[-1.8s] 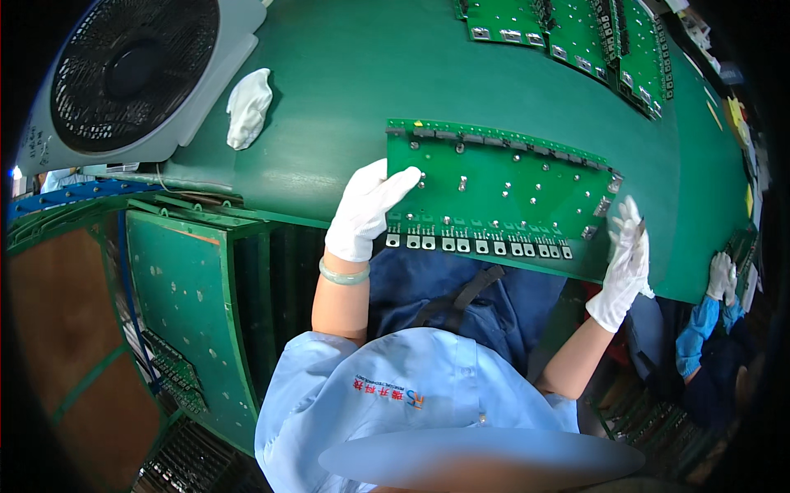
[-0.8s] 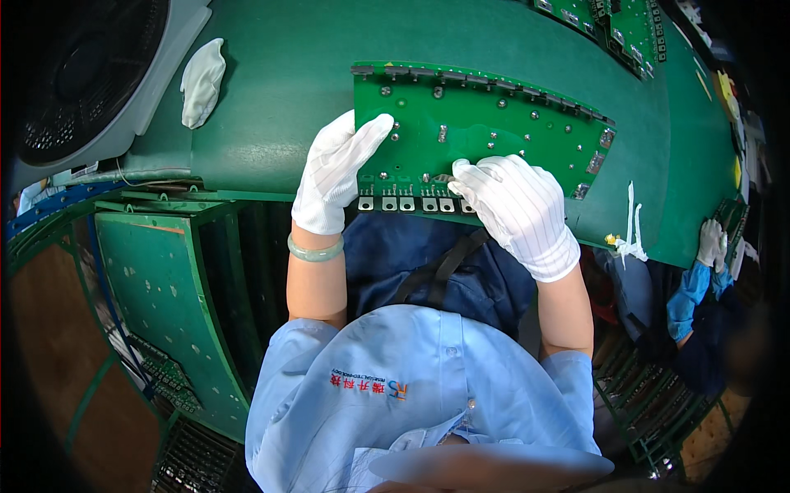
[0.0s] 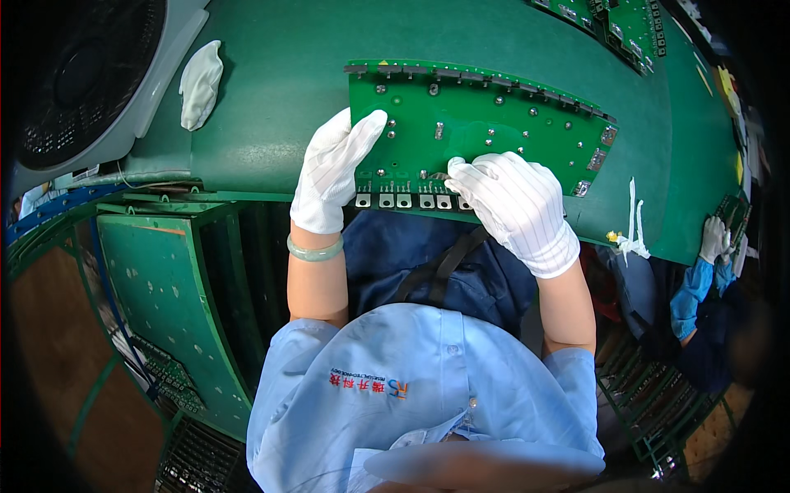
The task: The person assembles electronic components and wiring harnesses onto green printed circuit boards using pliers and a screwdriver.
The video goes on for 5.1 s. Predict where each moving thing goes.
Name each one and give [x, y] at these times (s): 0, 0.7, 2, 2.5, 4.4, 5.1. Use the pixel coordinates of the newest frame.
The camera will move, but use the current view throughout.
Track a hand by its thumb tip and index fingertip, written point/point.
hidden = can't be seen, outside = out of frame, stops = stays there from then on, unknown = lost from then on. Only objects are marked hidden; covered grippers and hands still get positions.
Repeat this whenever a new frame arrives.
green circuit board with wires: [474, 136] [475, 136] [475, 137] [475, 146] [474, 155] [475, 156]
small metal scraper blade: [439, 176] [445, 179] [444, 177] hidden [613, 181] [611, 184]
left hand: [378, 120]/[387, 106] [375, 118]/[387, 105] [376, 119]/[387, 106] [376, 129]/[388, 118] [323, 122]/[354, 126] [312, 122]/[346, 121]
right hand: [469, 189]/[466, 168] [469, 189]/[466, 167] [467, 187]/[467, 171] [505, 240]/[547, 237] [594, 191]/[597, 208] [590, 190]/[586, 192]

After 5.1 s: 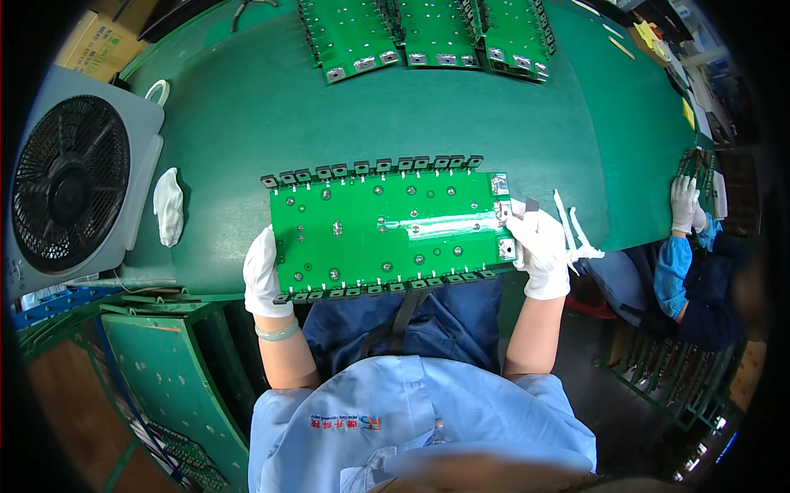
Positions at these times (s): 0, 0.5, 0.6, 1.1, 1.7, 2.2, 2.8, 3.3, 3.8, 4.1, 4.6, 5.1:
small metal scraper blade: [532, 206] [531, 207] [531, 207] [534, 207] [535, 206] [539, 211] [544, 216] [546, 220] [547, 222] [548, 228] [549, 229] [547, 238]
left hand: [256, 232]/[283, 224] [254, 228]/[289, 226] [254, 225]/[288, 224] [265, 224]/[294, 222] [288, 244]/[306, 219] [279, 229]/[287, 197] [267, 223]/[283, 208] [268, 234]/[292, 218] [271, 242]/[294, 228] [268, 254]/[291, 242] [267, 258]/[298, 252] [276, 250]/[293, 246]
right hand: [512, 220]/[510, 222] [511, 221]/[507, 211] [511, 222]/[506, 209] [515, 224]/[527, 236] [515, 221]/[512, 214] [510, 220]/[504, 211] [512, 221]/[509, 206] [519, 222]/[515, 204] [522, 222]/[518, 206] [523, 227]/[518, 209] [524, 229]/[516, 212] [518, 231]/[511, 219]

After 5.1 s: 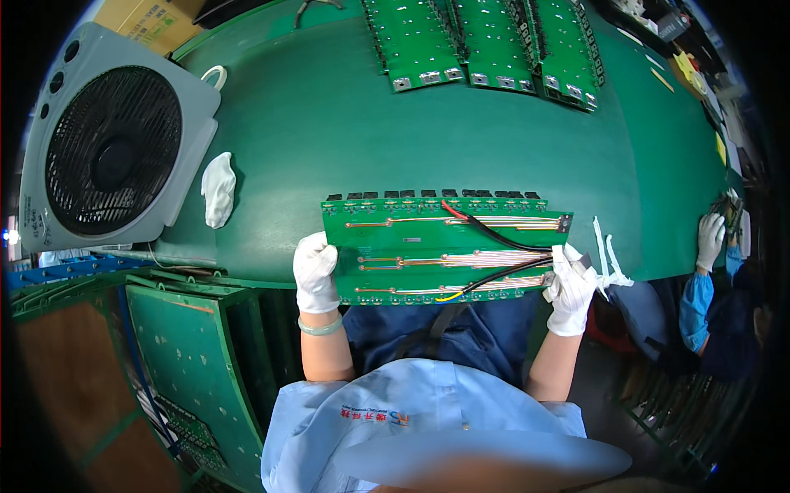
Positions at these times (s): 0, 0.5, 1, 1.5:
left hand: [331, 244]/[346, 243] [332, 245]/[345, 244] [325, 229]/[339, 223] [316, 222]/[337, 201]

